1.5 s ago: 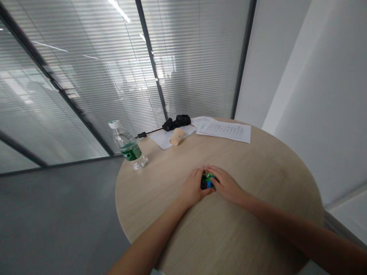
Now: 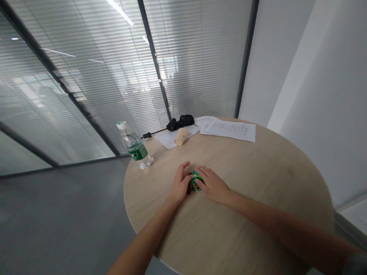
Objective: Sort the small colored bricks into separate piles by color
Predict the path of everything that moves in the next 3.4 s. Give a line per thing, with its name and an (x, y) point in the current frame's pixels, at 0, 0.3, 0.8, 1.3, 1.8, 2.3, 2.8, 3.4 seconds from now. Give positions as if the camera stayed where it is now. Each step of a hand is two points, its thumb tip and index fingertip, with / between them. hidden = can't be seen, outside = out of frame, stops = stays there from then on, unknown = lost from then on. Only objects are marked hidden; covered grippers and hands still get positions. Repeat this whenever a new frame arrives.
pile of small colored bricks: (195, 183) (183, 187) (181, 185) (185, 187) (186, 186) (179, 184) stops
left hand: (191, 174)/(190, 164) (177, 177)/(179, 168) (172, 169)/(179, 163) (192, 201)/(182, 170) (199, 191)/(196, 172) (215, 195)/(211, 178) stops
right hand: (197, 181)/(195, 171) (182, 184)/(178, 173) (177, 193)/(178, 174) (189, 168)/(182, 164) (206, 184)/(199, 174) (223, 192)/(220, 178) stops

